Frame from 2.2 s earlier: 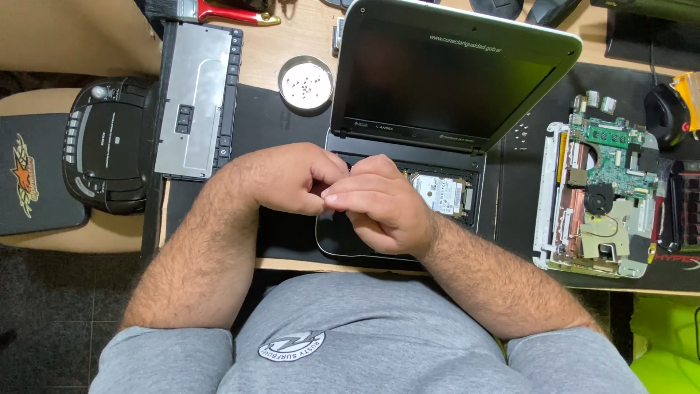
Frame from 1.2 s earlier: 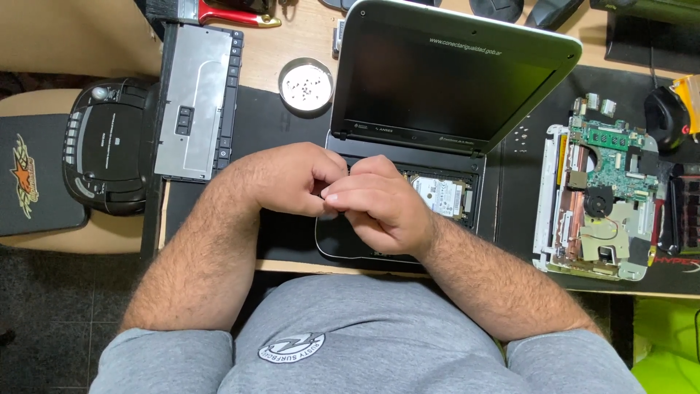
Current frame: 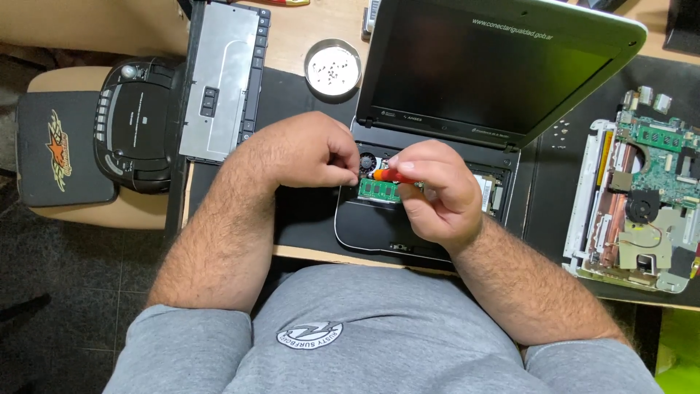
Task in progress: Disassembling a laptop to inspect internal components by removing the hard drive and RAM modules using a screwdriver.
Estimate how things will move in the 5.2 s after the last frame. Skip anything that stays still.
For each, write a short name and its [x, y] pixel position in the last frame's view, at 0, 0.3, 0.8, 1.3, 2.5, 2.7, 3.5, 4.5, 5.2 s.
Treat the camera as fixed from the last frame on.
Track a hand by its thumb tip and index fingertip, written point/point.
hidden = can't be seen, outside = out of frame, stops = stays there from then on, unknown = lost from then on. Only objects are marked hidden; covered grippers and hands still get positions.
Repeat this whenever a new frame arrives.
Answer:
red and orange screwdriver: [392, 175] [406, 172] [522, 141] [375, 142] [365, 145] hidden hidden hidden [360, 142]
left hand: [356, 179]/[355, 176] [324, 86]/[327, 85] [333, 78]/[338, 77] [340, 146]/[348, 141] [365, 145]/[369, 144] [370, 148]/[367, 144] [369, 145]/[366, 140] [371, 154]/[363, 137] [375, 148]/[375, 147]
right hand: [400, 185]/[397, 169] [417, 183]/[419, 170] [535, 151]/[573, 134] [370, 148]/[367, 137] [363, 144]/[350, 135] [374, 136]/[350, 133] [372, 147]/[355, 129] [367, 154]/[359, 133] [371, 150]/[357, 139]

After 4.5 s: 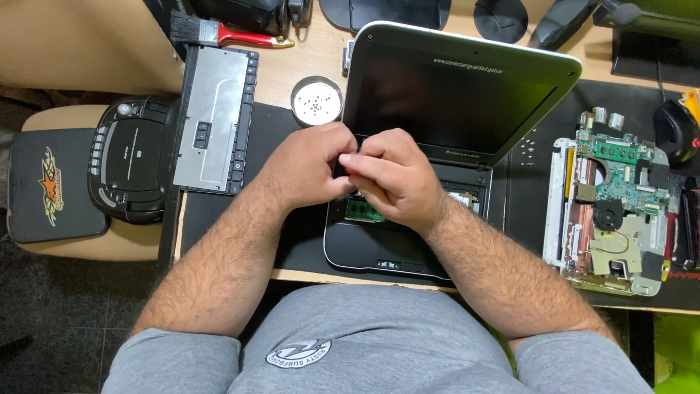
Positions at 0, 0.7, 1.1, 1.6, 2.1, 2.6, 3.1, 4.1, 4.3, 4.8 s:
red and orange screwdriver: hidden [344, 166] [349, 166] [355, 167] [361, 164] [359, 162] [358, 163] [353, 159] stops
left hand: [356, 177]/[347, 162] [358, 171]/[359, 170] [357, 176]/[348, 163] [356, 175]/[346, 161] [331, 174]/[334, 161] [333, 174]/[337, 161] [333, 173]/[339, 159] [348, 164]/[349, 159] stops

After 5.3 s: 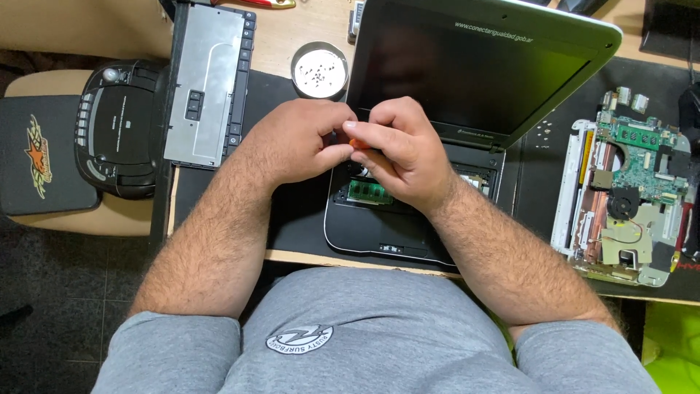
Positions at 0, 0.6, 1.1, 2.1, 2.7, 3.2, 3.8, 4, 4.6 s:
red and orange screwdriver: [357, 142] hidden hidden [363, 136] [360, 136] [354, 137] [375, 135] [376, 134] [546, 135]
left hand: [355, 147]/[349, 139] [359, 149]/[351, 135] [360, 151]/[352, 138] [359, 147]/[352, 145] [356, 148]/[348, 135] [350, 152]/[339, 137] [346, 142]/[350, 135] [342, 132]/[342, 130] [302, 79]/[311, 74]
right hand: [355, 151]/[346, 126] [353, 155]/[350, 138] [348, 157]/[345, 141] [352, 162]/[342, 147] [357, 153]/[343, 146] [361, 150]/[351, 139] [382, 140]/[378, 124] [384, 142]/[383, 124] [563, 153]/[608, 133]

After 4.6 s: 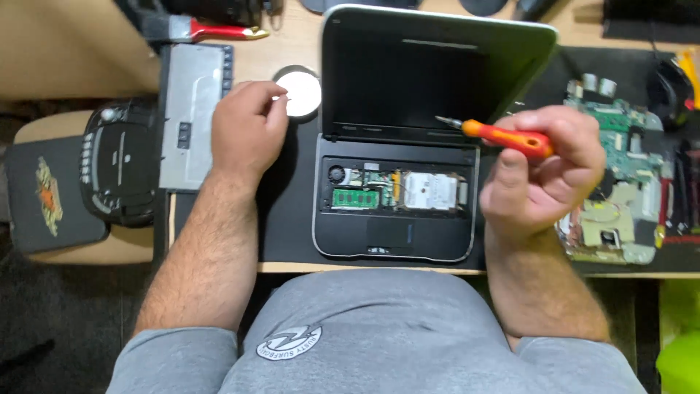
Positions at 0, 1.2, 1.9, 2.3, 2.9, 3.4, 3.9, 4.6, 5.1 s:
red and orange screwdriver: [498, 135] [506, 226] [495, 224] [492, 225] [495, 226] [495, 234] [490, 237] [490, 232] [489, 232]
left hand: [278, 101]/[286, 95] [340, 142]/[343, 145] [444, 219]/[444, 206] [471, 232]/[477, 215] [478, 237]/[497, 218] [487, 237]/[490, 227] [485, 240]/[496, 229] [483, 235]/[489, 227] [460, 216]/[467, 204]
right hand: [515, 151]/[552, 129] [498, 235]/[511, 218] [481, 233]/[503, 226] [485, 228]/[499, 221] [515, 225]/[504, 225] [495, 239]/[502, 232] [488, 247]/[498, 234] [488, 246]/[494, 230] [486, 245]/[497, 237]

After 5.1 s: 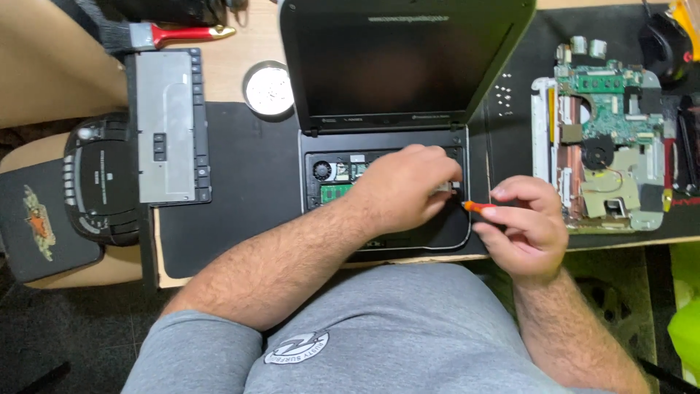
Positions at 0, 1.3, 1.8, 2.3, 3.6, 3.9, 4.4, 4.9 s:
red and orange screwdriver: [477, 207] [483, 197] [473, 200] [493, 201] [510, 193] [507, 168] [490, 143] [482, 144]
left hand: [448, 195]/[453, 182] [425, 210]/[430, 196] [424, 211]/[427, 197] [423, 213]/[426, 199] [243, 89]/[254, 90] [252, 90]/[255, 87] [371, 177]/[373, 171] [409, 195]/[406, 186]
right hand: [476, 220]/[486, 211] [481, 202]/[495, 188] [479, 203]/[480, 200] [491, 202]/[504, 193] [510, 199]/[554, 188] [512, 174]/[533, 166] [487, 145]/[503, 133] [474, 145]/[494, 133]

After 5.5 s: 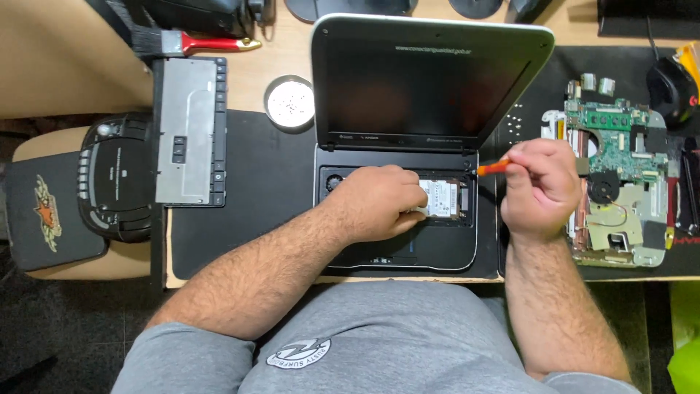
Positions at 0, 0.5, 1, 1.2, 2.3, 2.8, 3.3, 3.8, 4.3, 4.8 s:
left hand: [420, 217]/[408, 213] [421, 219]/[419, 207] stops
right hand: [511, 161]/[510, 157] [484, 175]/[498, 169] [486, 172]/[500, 170] [502, 168]/[499, 162] [506, 165]/[498, 158] [481, 178]/[500, 165] [496, 165]/[513, 150] [498, 176]/[498, 160] [481, 167]/[500, 156] [486, 165]/[498, 149]

